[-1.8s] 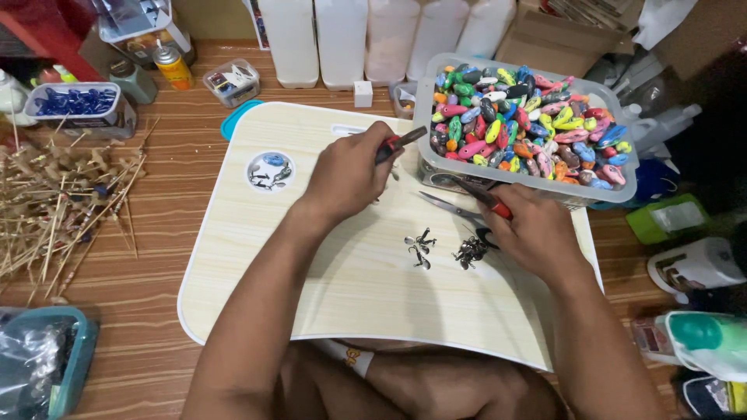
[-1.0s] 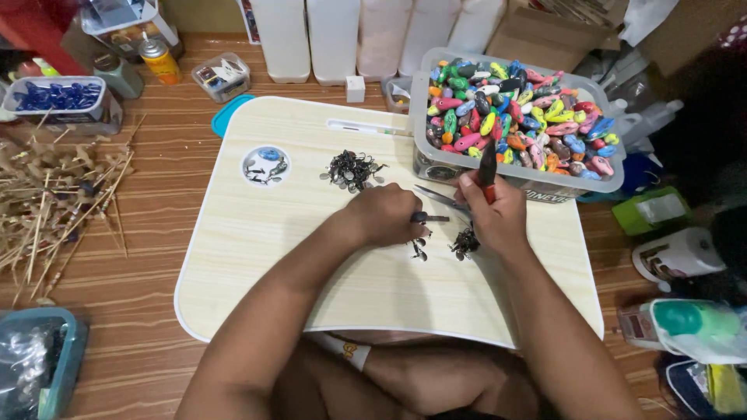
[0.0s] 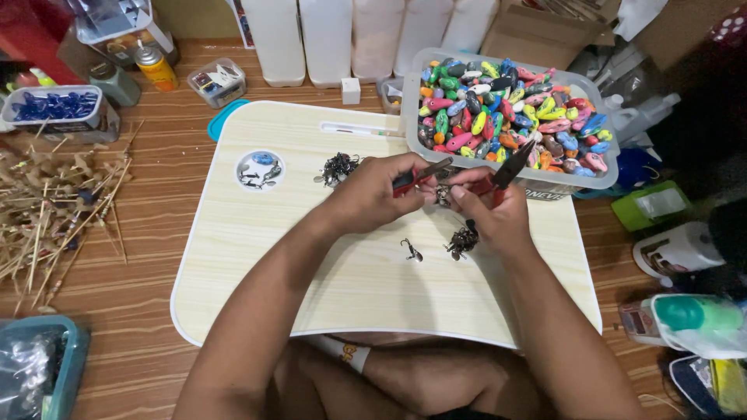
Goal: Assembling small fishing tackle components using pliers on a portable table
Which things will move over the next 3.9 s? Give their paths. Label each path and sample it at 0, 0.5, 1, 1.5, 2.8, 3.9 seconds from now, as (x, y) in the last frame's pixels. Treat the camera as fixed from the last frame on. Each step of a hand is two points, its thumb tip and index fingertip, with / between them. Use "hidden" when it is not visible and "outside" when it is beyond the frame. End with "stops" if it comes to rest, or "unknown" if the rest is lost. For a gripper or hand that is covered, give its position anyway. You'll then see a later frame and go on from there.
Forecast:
small red and dark-handled pliers: (414, 178) (420, 180) (416, 172) (416, 170) (419, 172) (426, 200)
red-handled long-nose pliers: (500, 183) (508, 187) (511, 189) (508, 193) (512, 187) (540, 175)
dark fishing hook with spinner blade: (442, 194) (447, 195) (445, 192) (445, 189) (449, 182) (477, 202)
left hand: (426, 202)/(432, 186) (431, 207)/(437, 187) (428, 199)/(433, 175) (434, 195)/(435, 172) (430, 181)/(434, 163) (416, 224)/(422, 213)
right hand: (456, 191)/(456, 182) (458, 191)/(460, 182) (460, 193)/(467, 187) (453, 200)/(467, 195) (459, 190)/(469, 185) (485, 188)/(488, 180)

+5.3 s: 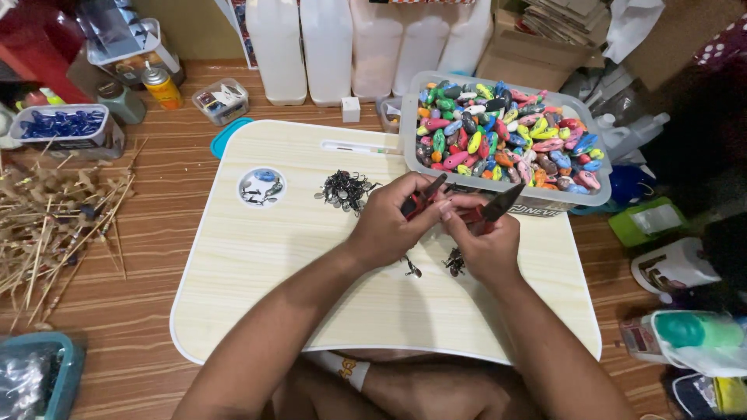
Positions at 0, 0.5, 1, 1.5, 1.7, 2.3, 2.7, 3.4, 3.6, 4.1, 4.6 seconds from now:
small red and dark-handled pliers: (421, 197) (420, 196) (419, 186) (414, 194) (416, 198) (410, 199) (364, 166) (373, 178) (370, 178) (375, 177) (377, 177)
red-handled long-nose pliers: (488, 212) (513, 203) (488, 220) (489, 228) (486, 230) (480, 224) (438, 212) (421, 222) (421, 219) (428, 216) (432, 219)
dark fishing hook with spinner blade: hidden (454, 196) (451, 192) (454, 198) (452, 200) (445, 202) (395, 171) (405, 178) (404, 175) (411, 177) (412, 177)
left hand: (444, 208)/(436, 203) (437, 207)/(435, 200) (439, 199)/(435, 198) (424, 200)/(423, 214) (424, 209)/(420, 222) (420, 209)/(406, 214) (381, 168)/(358, 175) (389, 180)/(368, 188) (389, 172)/(370, 186) (397, 170)/(378, 180) (401, 165)/(382, 182)
right hand: (443, 212)/(450, 200) (465, 200)/(479, 181) (442, 211)/(454, 201) (459, 206)/(463, 210) (458, 211)/(464, 215) (449, 210)/(454, 211) (435, 224)/(427, 184) (419, 235)/(416, 183) (420, 235)/(416, 185) (432, 224)/(426, 179) (437, 222)/(431, 176)

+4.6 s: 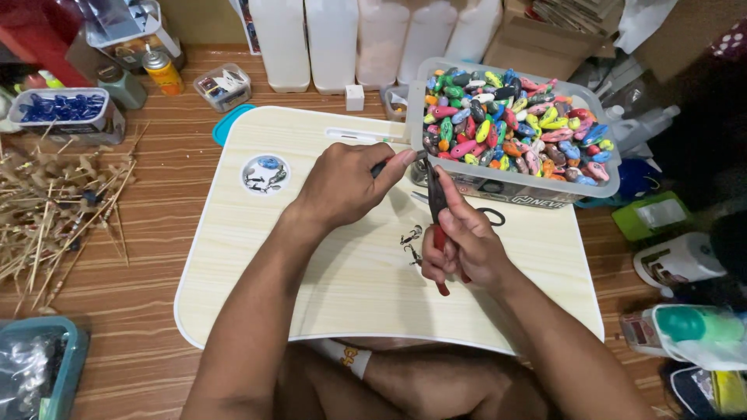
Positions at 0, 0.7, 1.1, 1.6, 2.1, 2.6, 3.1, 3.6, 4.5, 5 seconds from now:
small red and dark-handled pliers: (384, 166) (372, 153) (373, 156) (405, 186) (425, 187) (414, 178) (417, 192) (421, 196) (413, 190) (415, 189)
red-handled long-nose pliers: (439, 210) (436, 213) (444, 206) (487, 209) (492, 188) (504, 189) (484, 214) (484, 216) (467, 215) (498, 199)
dark fishing hook with spinner blade: (420, 167) (410, 158) (413, 159) (446, 190) (457, 200) (443, 179) (444, 191) (449, 196) (439, 191) (449, 188)
left hand: (409, 154)/(389, 172) (394, 147)/(371, 161) (397, 147)/(375, 167) (429, 181)/(405, 205) (445, 202)/(444, 204) (433, 196)/(443, 187) (433, 202)/(446, 176) (437, 206)/(453, 184) (424, 201)/(447, 184) (425, 201)/(434, 185)
right hand: (444, 213)/(439, 167) (437, 223)/(434, 169) (445, 216)/(433, 175) (458, 197)/(458, 192) (475, 186)/(468, 193) (479, 203)/(480, 174) (488, 229)/(474, 213) (482, 234)/(475, 230) (461, 231)/(458, 231) (473, 207)/(468, 190)

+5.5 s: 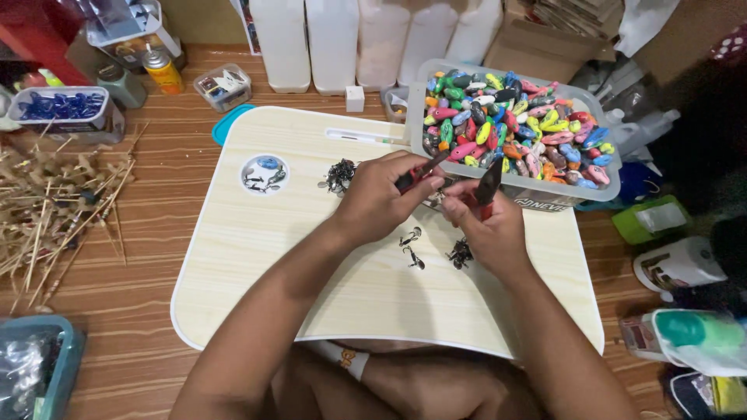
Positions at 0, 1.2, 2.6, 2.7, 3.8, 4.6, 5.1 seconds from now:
small red and dark-handled pliers: (416, 175) (412, 171) (408, 219) (407, 225) (410, 202) (403, 194) (414, 199)
red-handled long-nose pliers: (484, 195) (482, 218) (474, 195) (475, 182) (460, 214) (470, 220) (478, 221)
dark fishing hook with spinner blade: (410, 237) (410, 237) (413, 233) (414, 233) (433, 206) (434, 208) (443, 202)
left hand: (438, 183)/(440, 176) (430, 192)/(435, 171) (408, 234)/(404, 229) (404, 237)/(401, 233) (428, 213)/(424, 199) (424, 197)/(422, 199) (416, 201)/(426, 199)
right hand: (447, 202)/(449, 193) (443, 218)/(448, 213) (459, 205)/(454, 193) (460, 198)/(454, 183) (433, 217)/(436, 212) (437, 218)/(446, 215) (447, 210)/(455, 216)

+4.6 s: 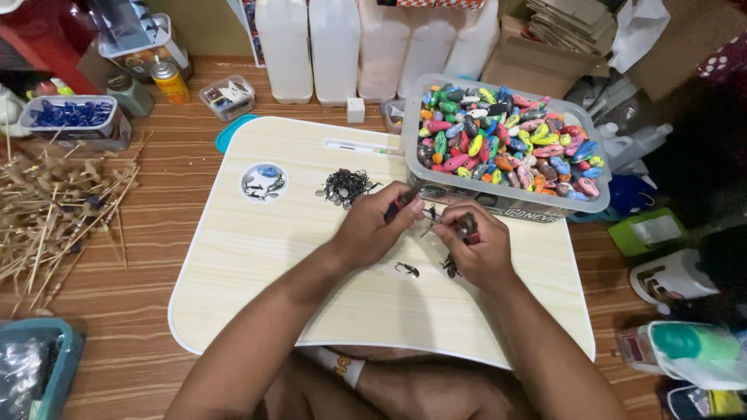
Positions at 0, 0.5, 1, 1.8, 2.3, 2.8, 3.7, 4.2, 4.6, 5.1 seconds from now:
small red and dark-handled pliers: (400, 203) (411, 208) (409, 212) (398, 206) (360, 174) (373, 188) (381, 189) (374, 182) (371, 182) (389, 206)
red-handled long-nose pliers: (467, 230) (475, 231) (479, 231) (469, 221) (429, 219) (421, 223) (430, 225) (421, 227) (436, 222) (455, 227)
dark fishing hook with spinner blade: (431, 217) (440, 211) (442, 212) (431, 207) (393, 172) (404, 184) (414, 186) (410, 179) (404, 179) (419, 217)
left hand: (421, 206)/(419, 208) (412, 210)/(423, 208) (414, 219)/(411, 216) (408, 211)/(397, 210) (373, 176)/(359, 175) (388, 188)/(374, 190) (398, 191)/(383, 198) (389, 183)/(373, 189) (386, 182)/(369, 190) (403, 213)/(388, 216)
right hand: (434, 227)/(443, 224) (443, 219)/(452, 226) (444, 218)/(452, 226) (441, 218)/(447, 218) (428, 235)/(427, 187) (423, 242)/(421, 195) (435, 234)/(428, 189) (420, 243)/(424, 189) (433, 232)/(429, 193) (422, 230)/(428, 224)

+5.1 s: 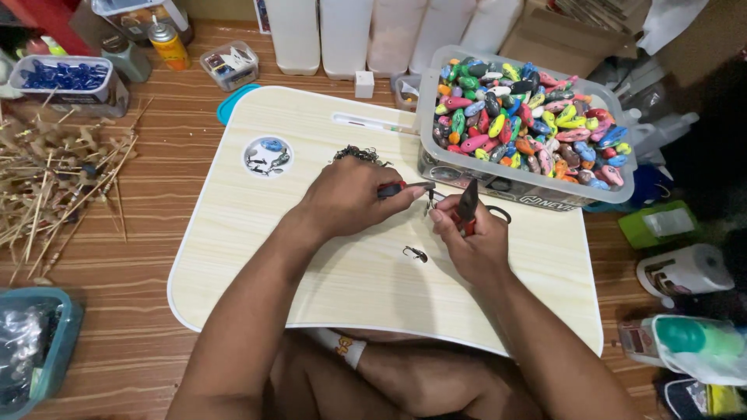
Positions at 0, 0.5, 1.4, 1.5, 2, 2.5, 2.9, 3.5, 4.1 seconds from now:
small red and dark-handled pliers: (399, 188) (396, 180) (382, 165) (381, 165) (388, 173) (386, 174) (390, 174) (394, 173) (393, 188)
red-handled long-nose pliers: (466, 212) (467, 206) (483, 198) (481, 205) (472, 204) (470, 202) (476, 206) (475, 199) (472, 218)
dark fishing hook with spinner blade: (431, 201) (426, 189) (415, 171) (414, 171) (420, 178) (418, 176) (423, 180) (424, 176) (433, 196)
left hand: (413, 195)/(396, 198) (413, 185)/(392, 186) (402, 167)/(381, 171) (400, 166)/(381, 169) (408, 176)/(390, 176) (406, 175)/(386, 184) (409, 179)/(392, 182) (411, 174)/(393, 179) (420, 191)/(412, 200)
right hand: (431, 214)/(438, 207) (434, 210)/(440, 201) (465, 212)/(461, 199) (472, 218)/(469, 206) (477, 221)/(479, 201) (479, 215)/(480, 199) (476, 218)/(485, 203) (484, 200)/(490, 200) (460, 230)/(452, 223)

